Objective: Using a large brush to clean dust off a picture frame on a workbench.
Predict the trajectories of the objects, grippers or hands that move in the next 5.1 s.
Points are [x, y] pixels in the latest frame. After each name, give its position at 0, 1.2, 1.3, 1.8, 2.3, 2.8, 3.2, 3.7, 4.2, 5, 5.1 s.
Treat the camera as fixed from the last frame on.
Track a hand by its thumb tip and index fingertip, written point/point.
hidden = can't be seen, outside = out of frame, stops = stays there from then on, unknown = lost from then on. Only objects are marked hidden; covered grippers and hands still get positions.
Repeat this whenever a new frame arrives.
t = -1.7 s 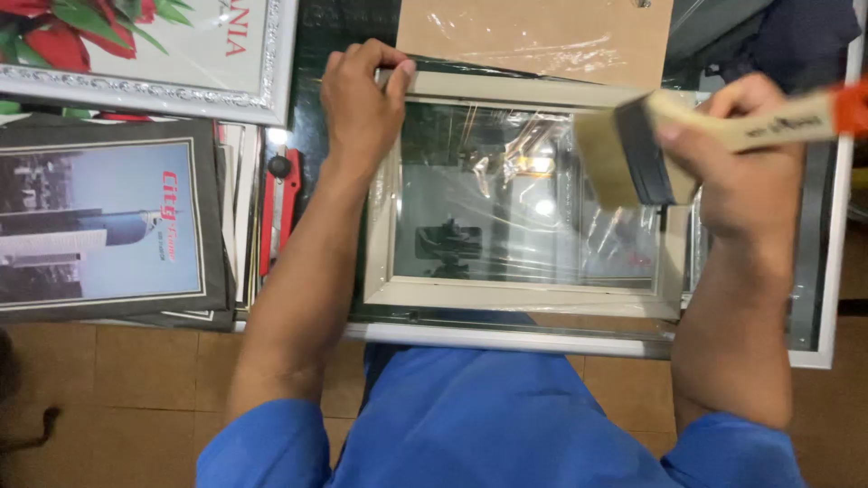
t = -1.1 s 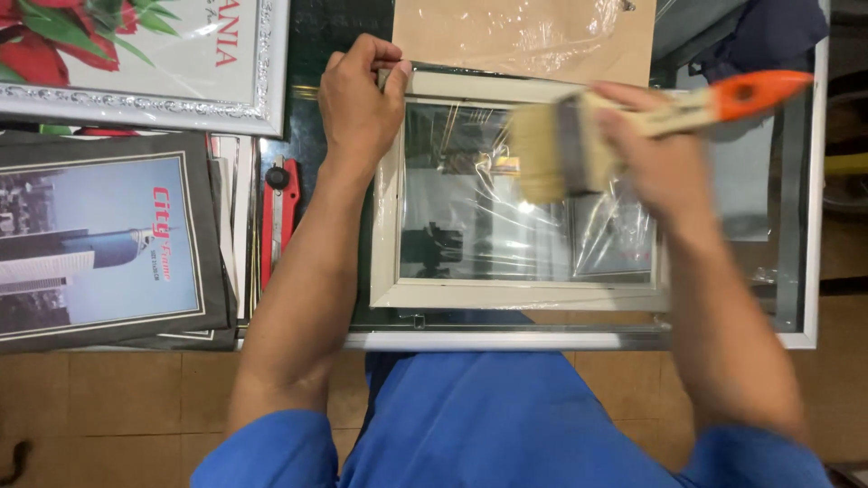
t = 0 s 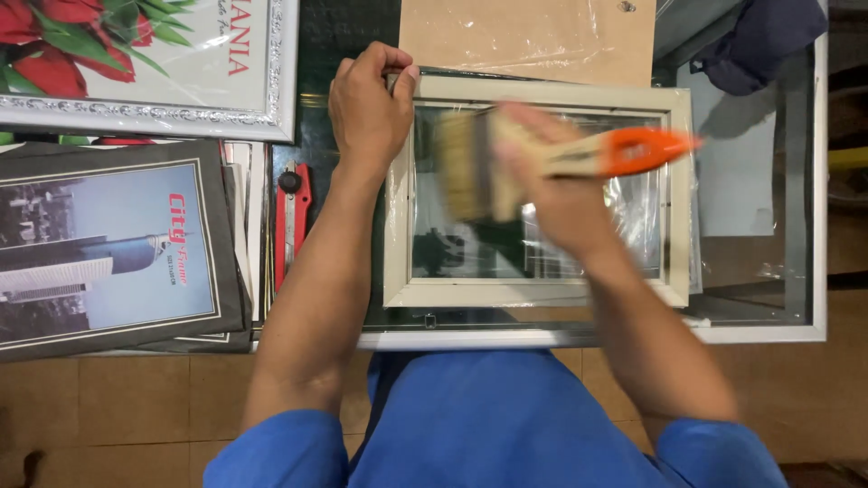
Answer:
wide paintbrush with orange-tipped wooden handle: [536, 161] [734, 129] [628, 124] [736, 144] [631, 121] [502, 161] [468, 153] [475, 318] [474, 328] [497, 320] [487, 201]
right hand: [508, 150]/[505, 107] [734, 112]/[746, 102] [602, 118]/[615, 83] [748, 122]/[754, 108] [625, 108]/[620, 100] [478, 173]/[475, 132] [462, 170]/[439, 133] [487, 359]/[457, 320] [454, 357]/[435, 319] [493, 361]/[451, 328] [463, 230]/[438, 184]

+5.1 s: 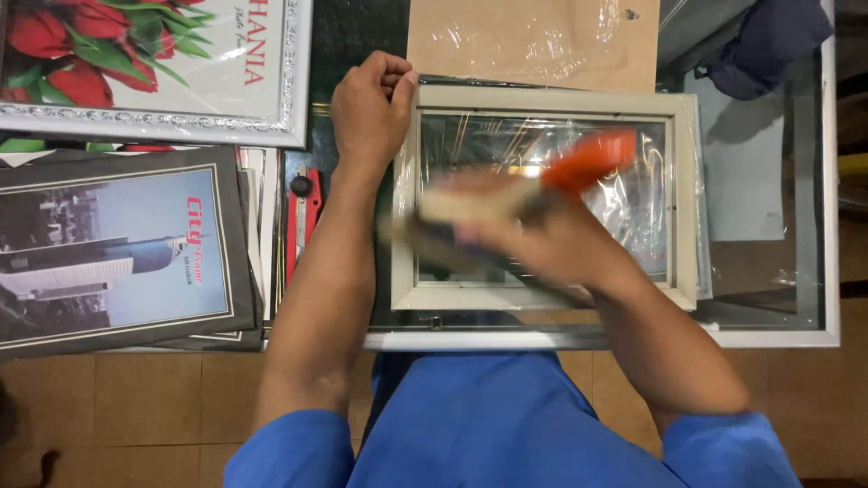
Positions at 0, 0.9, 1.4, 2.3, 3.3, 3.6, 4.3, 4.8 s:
wide paintbrush with orange-tipped wooden handle: [491, 206] [533, 132] [566, 137] [521, 218] [810, 179] [669, 193] [621, 287] [545, 250]
right hand: [468, 234]/[444, 190] [509, 124]/[510, 95] [545, 133]/[546, 101] [500, 220]/[490, 179] [783, 174]/[810, 140] [663, 212]/[652, 191] [613, 311]/[578, 278] [532, 266]/[504, 249]

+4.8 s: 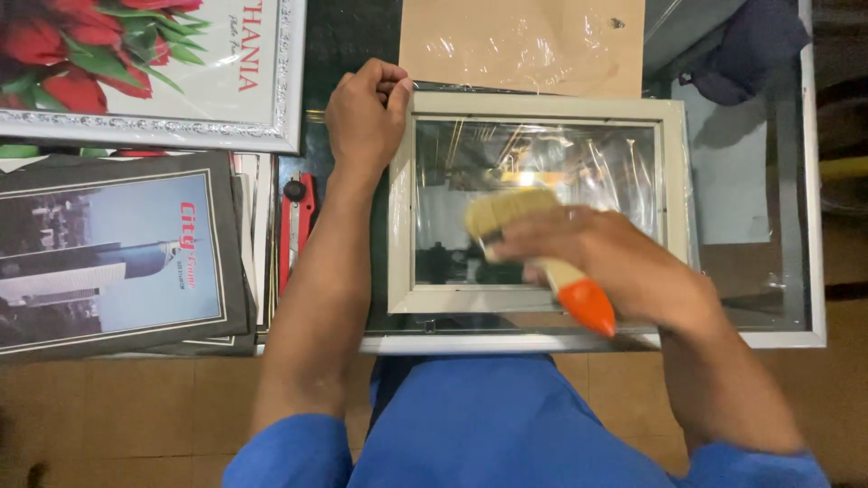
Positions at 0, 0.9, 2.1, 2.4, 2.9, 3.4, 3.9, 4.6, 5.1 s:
wide paintbrush with orange-tipped wooden handle: [540, 258] [473, 152] [501, 213] [665, 198] [539, 155] [720, 157] [551, 180] [720, 155] [519, 197]
left hand: [402, 87]/[398, 84] [403, 86]/[399, 83] [404, 90]/[400, 83] [405, 95]/[400, 96] [409, 97]/[398, 103] [416, 108]/[404, 107] stops
right hand: [527, 274]/[500, 257] [459, 170]/[441, 136] [485, 223]/[474, 187] [644, 208]/[636, 173] [530, 161]/[529, 126] [720, 140]/[719, 116] [546, 194]/[554, 166] [740, 149]/[738, 137] [526, 207]/[516, 180]

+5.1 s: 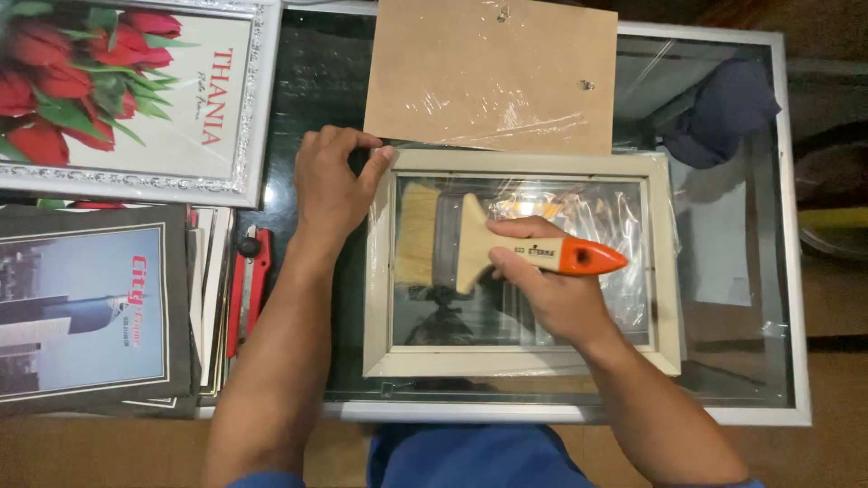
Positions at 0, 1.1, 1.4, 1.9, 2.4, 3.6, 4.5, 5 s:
wide paintbrush with orange-tipped wooden handle: [491, 247] [679, 201] [548, 281] [513, 273] [469, 234] [481, 253] [600, 203] [638, 236]
left hand: [386, 154]/[374, 149] [384, 146]/[372, 143] [383, 147]/[373, 142] [383, 145]/[372, 141] [387, 144]/[373, 141] [394, 160]/[378, 135] [391, 155]/[363, 132] [390, 156]/[362, 135]
right hand: [497, 258]/[488, 228] [689, 197]/[696, 180] [562, 283]/[545, 266] [519, 305]/[502, 282] [460, 288]/[456, 254] [472, 308]/[474, 265] [604, 248]/[622, 206] [672, 257]/[679, 233]

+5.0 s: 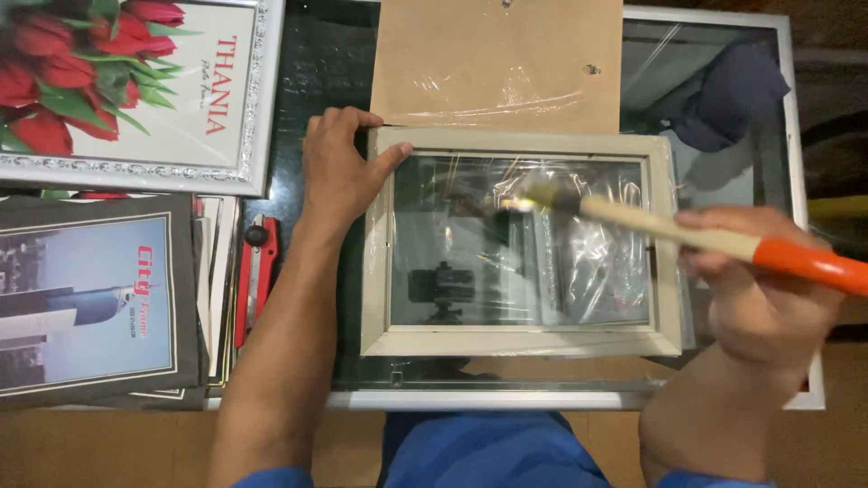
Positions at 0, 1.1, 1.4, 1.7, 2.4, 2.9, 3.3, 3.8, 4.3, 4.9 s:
wide paintbrush with orange-tipped wooden handle: [658, 226] [476, 295] [774, 255] [510, 229] [555, 175] [688, 180] [660, 166] [648, 195] [493, 269] [585, 220]
left hand: [403, 150]/[375, 128] [408, 154]/[377, 140] [408, 152]/[378, 138] [395, 144]/[379, 134] [382, 138]/[379, 136] [400, 146]/[378, 134] [399, 145]/[377, 133] [397, 147]/[376, 135] [404, 147]/[379, 131] [397, 141]/[376, 127]
right hand: [692, 246]/[699, 222] [499, 305]/[487, 297] [842, 232]/[825, 226] [544, 243]/[539, 219] [606, 198]/[606, 170] [739, 182]/[730, 169] [717, 183]/[720, 171] [690, 174]/[691, 178] [517, 268]/[514, 251] [632, 227]/[631, 219]

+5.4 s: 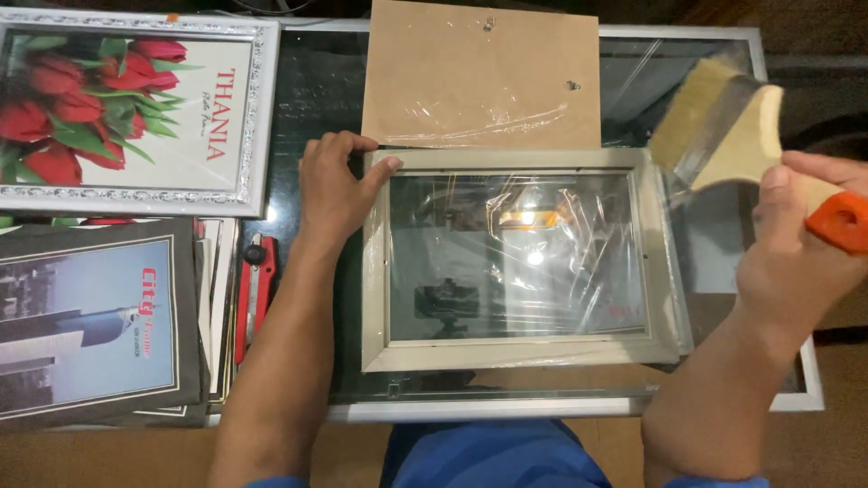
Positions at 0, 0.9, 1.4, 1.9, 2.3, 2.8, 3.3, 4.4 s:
wide paintbrush with orange-tipped wooden handle: [757, 152] [492, 336] [468, 250] [578, 196] [538, 328] [515, 375] [519, 377] [579, 277]
right hand: [785, 167]/[805, 159] [533, 394]/[510, 371] [486, 324]/[475, 290] [585, 230]/[599, 221] [610, 347]/[576, 325] [582, 408]/[545, 394] [582, 417]/[549, 398] [595, 316]/[588, 297]

